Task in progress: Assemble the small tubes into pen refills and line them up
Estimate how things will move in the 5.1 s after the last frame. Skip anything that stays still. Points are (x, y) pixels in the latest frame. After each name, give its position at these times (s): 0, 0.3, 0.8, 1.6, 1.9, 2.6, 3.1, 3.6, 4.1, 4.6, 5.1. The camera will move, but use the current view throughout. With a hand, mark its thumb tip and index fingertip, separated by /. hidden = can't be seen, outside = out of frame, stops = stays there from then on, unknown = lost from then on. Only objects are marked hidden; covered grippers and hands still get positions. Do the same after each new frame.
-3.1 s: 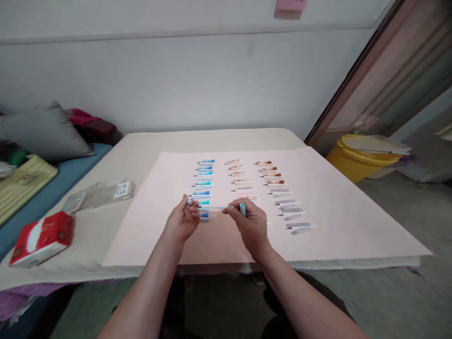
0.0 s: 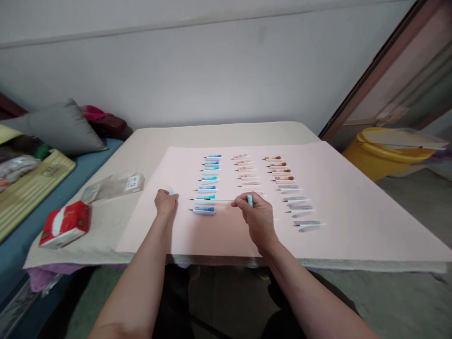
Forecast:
pale turquoise pen front barrel: (171, 192) (175, 191) (177, 192) (177, 192) (177, 192) (177, 192) (177, 192) (174, 188) (177, 197) (190, 195) (191, 189)
turquoise pen rear barrel: (250, 201) (251, 200) (250, 199) (228, 207) (226, 209) (228, 209) (228, 208) (233, 206) (235, 204) stops
thin white pen refill: (220, 200) (222, 200) (221, 199) (214, 209) (213, 209) (210, 209) (208, 209) (207, 212) (208, 206) (209, 199) (210, 198)
left hand: (180, 195)/(170, 193) (183, 200)/(174, 200) (191, 216)/(192, 217) (217, 199)/(215, 198) (223, 202)/(224, 199) (224, 204)/(225, 204) (205, 193)/(207, 189) (180, 193)/(173, 189) (182, 193)/(178, 191) (190, 189)/(189, 188) (196, 191)/(193, 187)
right hand: (238, 199)/(238, 203) (239, 199)/(239, 202) (239, 199)/(239, 202) (219, 211)/(218, 214) (217, 210)/(217, 214) (218, 209)/(218, 215) (220, 212)/(218, 215) (223, 209)/(223, 212) (224, 205)/(225, 207) (225, 200)/(227, 202) (227, 200)/(228, 202)

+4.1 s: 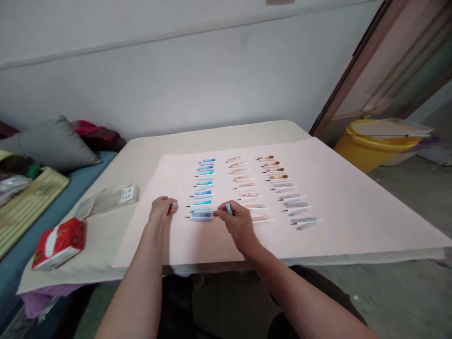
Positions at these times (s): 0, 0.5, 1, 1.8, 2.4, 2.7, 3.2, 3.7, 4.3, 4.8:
pale turquoise pen front barrel: (173, 205) (184, 203) (185, 197) (188, 197) (195, 200) (199, 202) (199, 202) (193, 201) (193, 199) (202, 203)
turquoise pen rear barrel: (229, 209) (231, 206) (231, 207) (232, 205) (233, 203) (230, 206) (231, 205) (226, 207) (221, 216) (219, 217)
thin white pen refill: (202, 213) (203, 206) (203, 204) (208, 203) (211, 203) (213, 205) (214, 205) (209, 203) (210, 208) hidden
left hand: (178, 201)/(173, 199) (185, 197)/(184, 196) (190, 198)/(187, 195) (194, 196)/(192, 198) (202, 199)/(201, 198) (206, 201)/(206, 201) (207, 202)/(207, 202) (200, 200)/(199, 199) (200, 200)/(200, 200) (211, 207)/(211, 207)
right hand: (218, 210)/(219, 213) (218, 206)/(220, 208) (220, 206)/(221, 208) (221, 204)/(222, 206) (222, 204)/(223, 208) (220, 205)/(220, 209) (220, 205)/(220, 209) (216, 209)/(216, 213) (215, 219)/(214, 226) (215, 221)/(217, 230)

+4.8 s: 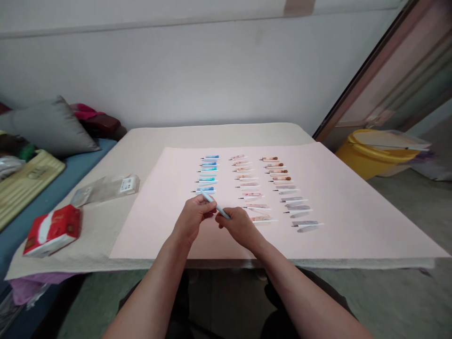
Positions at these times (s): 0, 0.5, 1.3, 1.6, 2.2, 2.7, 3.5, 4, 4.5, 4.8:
left hand: (217, 203)/(216, 203) (218, 205)/(219, 204) (212, 197)/(216, 200) (208, 195)/(208, 202) (207, 194)/(211, 196) (207, 194)/(209, 200) (209, 195)/(211, 201) (212, 196)/(215, 200) (216, 198)/(215, 207) (216, 199)/(218, 206)
right hand: (219, 217)/(221, 227) (219, 210)/(219, 217) (219, 205)/(214, 215) (216, 207)/(213, 216) (217, 207)/(213, 215) (218, 207)/(215, 214) (219, 205)/(215, 215) (219, 205)/(215, 214) (221, 203)/(216, 213) (221, 202)/(218, 212)

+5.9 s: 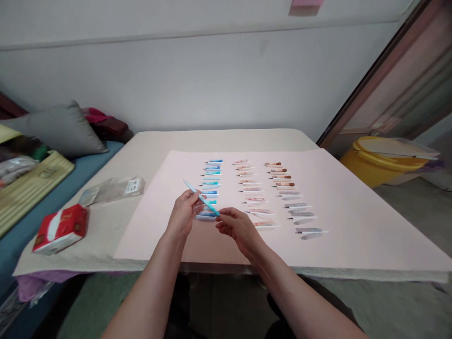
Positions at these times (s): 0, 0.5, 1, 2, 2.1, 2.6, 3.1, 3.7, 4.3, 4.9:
pale turquoise pen front barrel: (192, 189) (152, 191) (153, 195) (151, 200) stops
turquoise pen rear barrel: (211, 207) hidden hidden (140, 219) stops
left hand: (201, 192)/(201, 193) (154, 199)/(152, 199) (157, 199)/(154, 198) (185, 215)/(186, 214) (187, 216)/(189, 214) (192, 217)/(194, 211) (192, 216)/(194, 216) (190, 216)/(194, 218) (190, 214)/(194, 213) (200, 219)/(203, 221)
right hand: (220, 215)/(220, 213) (220, 217)/(219, 214) (225, 213)/(222, 213) (220, 228)/(215, 220) (220, 228)/(215, 221) (219, 228)/(213, 217) (219, 230)/(213, 221) (222, 227)/(216, 223) (221, 228)/(216, 224) (220, 224)/(215, 221)

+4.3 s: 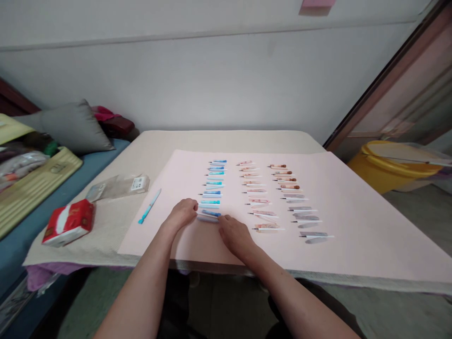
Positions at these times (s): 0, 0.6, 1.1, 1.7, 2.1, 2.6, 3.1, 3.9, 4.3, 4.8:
pale blue pen front barrel: (207, 218) (212, 222) (202, 212) (195, 206) (193, 200) (192, 204) (192, 203) (196, 201) (197, 201) (206, 200)
thin white pen refill: (208, 216) (213, 218) (210, 215) (205, 216) (208, 211) (213, 212) (214, 214) (214, 211) (213, 211) (217, 210)
left hand: (194, 213)/(198, 212) (203, 218)/(207, 220) (192, 216)/(197, 216) (191, 210)/(193, 209) (188, 207)/(190, 205) (190, 206)/(191, 205) (188, 205)/(189, 205) (194, 201)/(197, 200) (194, 201)/(197, 200) (206, 204)/(208, 200)
right hand: (225, 228)/(219, 223) (224, 224)/(218, 220) (222, 224)/(219, 225) (219, 223)/(217, 222) (223, 219)/(222, 219) (229, 219)/(230, 222) (229, 221)/(230, 223) (227, 217)/(228, 220) stops

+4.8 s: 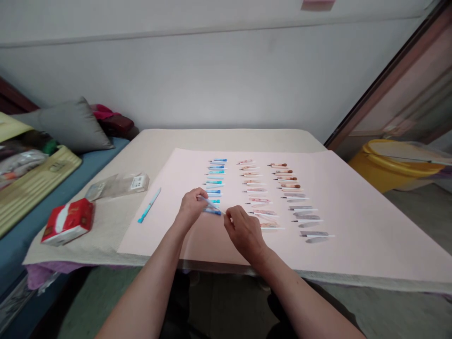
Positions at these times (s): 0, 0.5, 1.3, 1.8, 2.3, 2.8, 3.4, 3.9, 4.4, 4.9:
pale blue pen front barrel: (206, 200) (210, 200) (213, 202) (198, 193) (176, 191) (170, 191) (178, 199) (184, 207) (182, 206) (186, 202)
blue pen rear barrel: (213, 212) (213, 212) (213, 212) (213, 212) (207, 211) (205, 211) (203, 214) (202, 215) (203, 214) (205, 211)
thin white pen refill: (217, 209) (219, 209) (221, 210) (208, 201) (185, 192) (179, 192) (188, 205) (193, 214) (189, 213) (193, 210)
left hand: (205, 203)/(208, 199) (209, 195)/(211, 195) (216, 198)/(215, 201) (201, 192)/(200, 193) (176, 190)/(175, 189) (171, 190)/(169, 189) (180, 198)/(177, 198) (188, 207)/(184, 207) (185, 205)/(182, 205) (188, 201)/(185, 200)
right hand: (227, 214)/(228, 218) (228, 213)/(228, 217) (226, 213)/(227, 216) (222, 209)/(224, 211) (216, 216)/(215, 214) (214, 213)/(212, 214) (213, 216)/(212, 218) (213, 217)/(210, 218) stops

